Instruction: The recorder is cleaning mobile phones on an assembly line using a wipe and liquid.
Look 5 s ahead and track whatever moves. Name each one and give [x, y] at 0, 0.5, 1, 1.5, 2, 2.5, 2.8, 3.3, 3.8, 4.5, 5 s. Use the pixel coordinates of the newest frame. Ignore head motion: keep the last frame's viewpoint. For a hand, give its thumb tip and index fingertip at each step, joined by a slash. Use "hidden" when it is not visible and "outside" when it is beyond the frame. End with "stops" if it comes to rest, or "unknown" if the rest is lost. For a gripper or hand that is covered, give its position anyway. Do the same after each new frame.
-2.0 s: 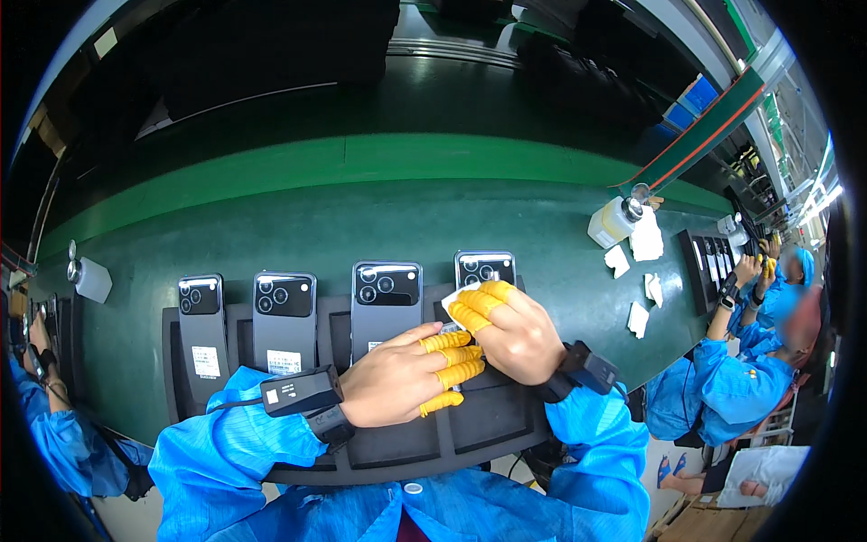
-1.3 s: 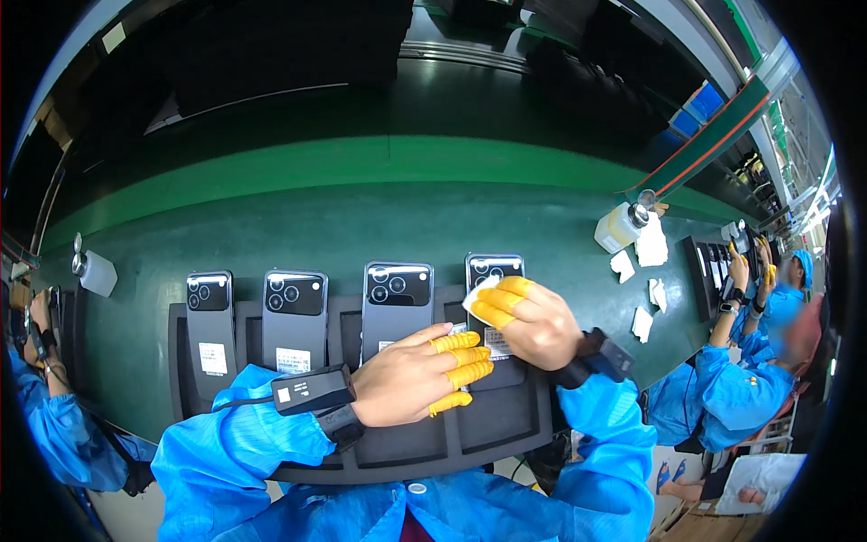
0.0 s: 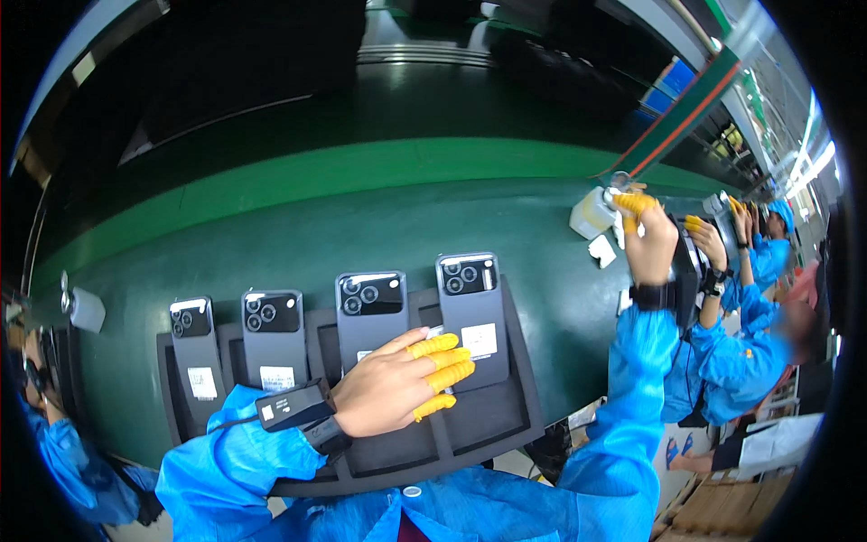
folded white cleaning wipe: [614, 199] [601, 193] [482, 293] [489, 270] [520, 290] [520, 284] [474, 289] [455, 306] [492, 290] [514, 288] [505, 269]
right hand: [622, 220]/[623, 211] [614, 214]/[608, 195] [512, 310]/[487, 294] [519, 289]/[495, 272] [536, 308]/[516, 288] [528, 307]/[517, 291] [494, 312]/[477, 286] [486, 326]/[468, 307] [520, 310]/[500, 291] [538, 307]/[521, 289] [529, 285]/[517, 274]

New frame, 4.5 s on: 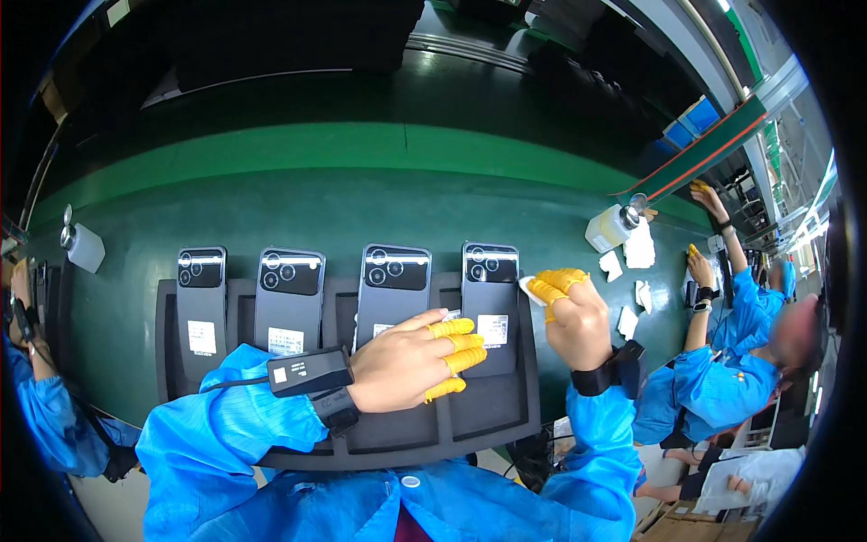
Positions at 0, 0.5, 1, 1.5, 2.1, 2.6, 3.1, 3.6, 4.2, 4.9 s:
folded white cleaning wipe: [530, 287] [525, 267] [411, 269] [418, 278] [385, 259] [394, 282] [413, 297] [384, 285] [413, 270] [401, 290]
left hand: [462, 388]/[482, 353] [462, 384]/[480, 351] [359, 421]/[377, 360] [364, 419]/[388, 375] [350, 407]/[395, 374] [357, 402]/[391, 375] [365, 402]/[395, 377] stops
right hand: [549, 310]/[537, 289] [545, 287]/[537, 274] [446, 289]/[423, 264] [443, 304]/[423, 285] [418, 294]/[398, 267] [421, 329]/[402, 304] [439, 334]/[420, 313] [413, 310]/[386, 288] [444, 291]/[415, 268] [436, 301]/[405, 290]

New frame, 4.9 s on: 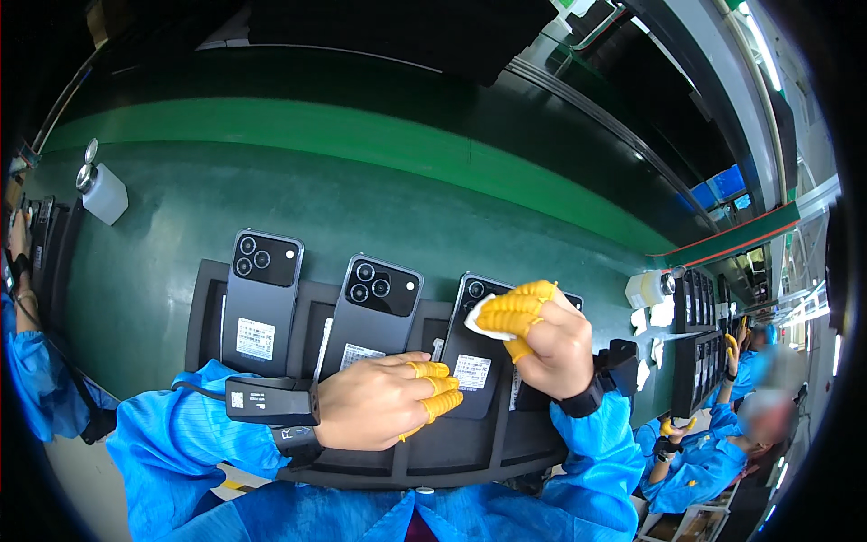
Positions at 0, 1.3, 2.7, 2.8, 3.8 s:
folded white cleaning wipe: [481, 320] [504, 302] [532, 318] [530, 324] [489, 323]
right hand: [510, 335]/[489, 322] [531, 320]/[515, 310] [539, 344]/[523, 318] [545, 351]/[529, 325] [514, 351]/[496, 328]

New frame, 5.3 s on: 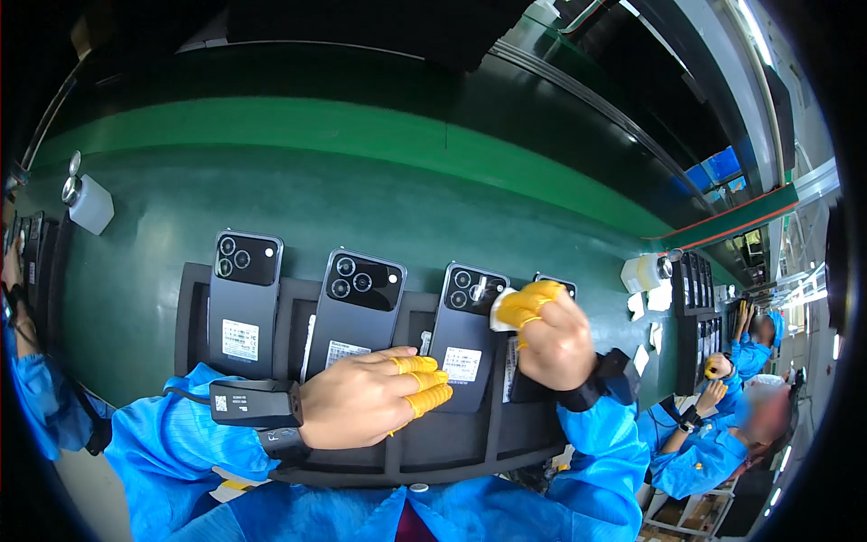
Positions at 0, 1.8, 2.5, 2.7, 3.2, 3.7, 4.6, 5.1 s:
folded white cleaning wipe: [501, 310] [557, 302] [485, 317] [460, 310] [479, 342] [474, 300] [515, 320] [529, 284]
right hand: [525, 336]/[512, 320] [567, 324]/[566, 295] [504, 343]/[496, 316] [481, 347]/[464, 313] [502, 364]/[484, 337] [493, 328]/[479, 307] [531, 349]/[520, 329] [543, 302]/[536, 279]

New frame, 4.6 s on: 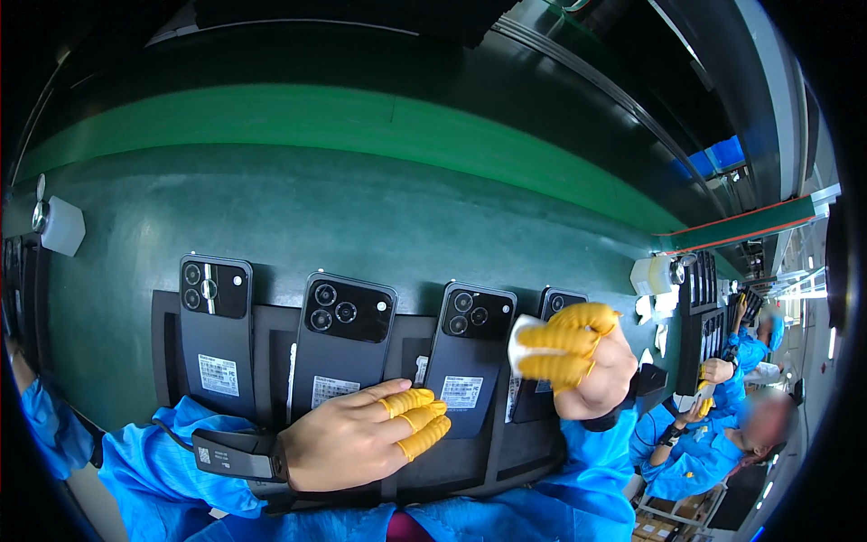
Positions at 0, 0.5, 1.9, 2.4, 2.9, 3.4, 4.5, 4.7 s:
folded white cleaning wipe: [522, 343] [538, 298] [472, 329] [490, 338] [373, 322] [359, 343] [365, 293] [425, 320]
left hand: [405, 442]/[445, 425] [405, 442]/[443, 426] [398, 446]/[439, 428] [389, 449]/[435, 429] [322, 472]/[345, 428] [325, 456]/[342, 427] [316, 459]/[340, 433] [315, 459]/[341, 432]
right hand: [538, 374]/[527, 357] [553, 317]/[547, 295] [494, 362]/[476, 333] [517, 367]/[496, 343] [419, 359]/[385, 330] [410, 386]/[367, 357] [417, 353]/[375, 317] [460, 369]/[417, 327]

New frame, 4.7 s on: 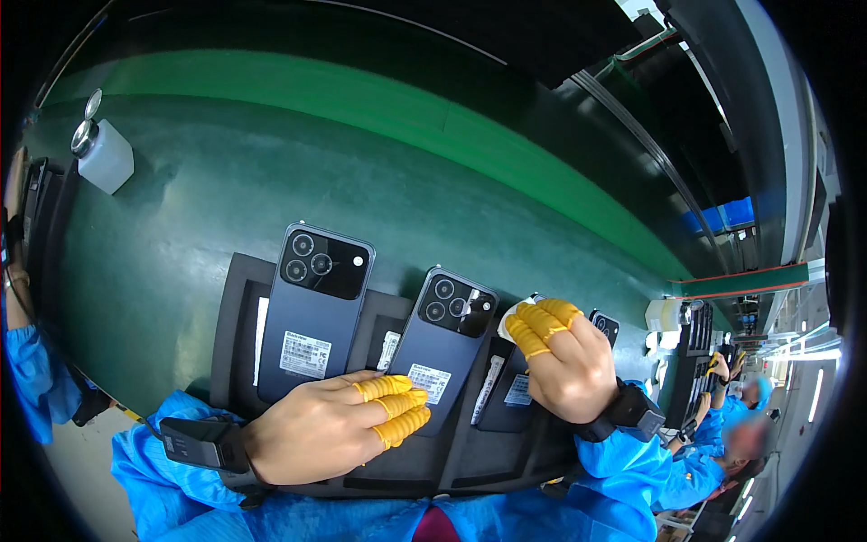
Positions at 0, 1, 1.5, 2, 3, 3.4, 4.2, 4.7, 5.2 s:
folded white cleaning wipe: [513, 320] [483, 322] [470, 311] [480, 312] [508, 339] [468, 320] [540, 316] [408, 268] [377, 281]
left hand: [390, 440]/[423, 414] [392, 440]/[429, 412] [387, 442]/[428, 413] [386, 438]/[420, 415] [383, 434]/[416, 414] [386, 437]/[421, 415] [389, 438]/[417, 412] [331, 449]/[349, 408] [338, 456]/[356, 412]
right hand: [532, 363]/[511, 324] [516, 349]/[493, 320] [499, 341]/[484, 324] [513, 341]/[498, 320] [535, 364]/[524, 352] [497, 355]/[488, 347] [567, 347]/[556, 327] [449, 300]/[414, 263] [417, 324]/[379, 289]

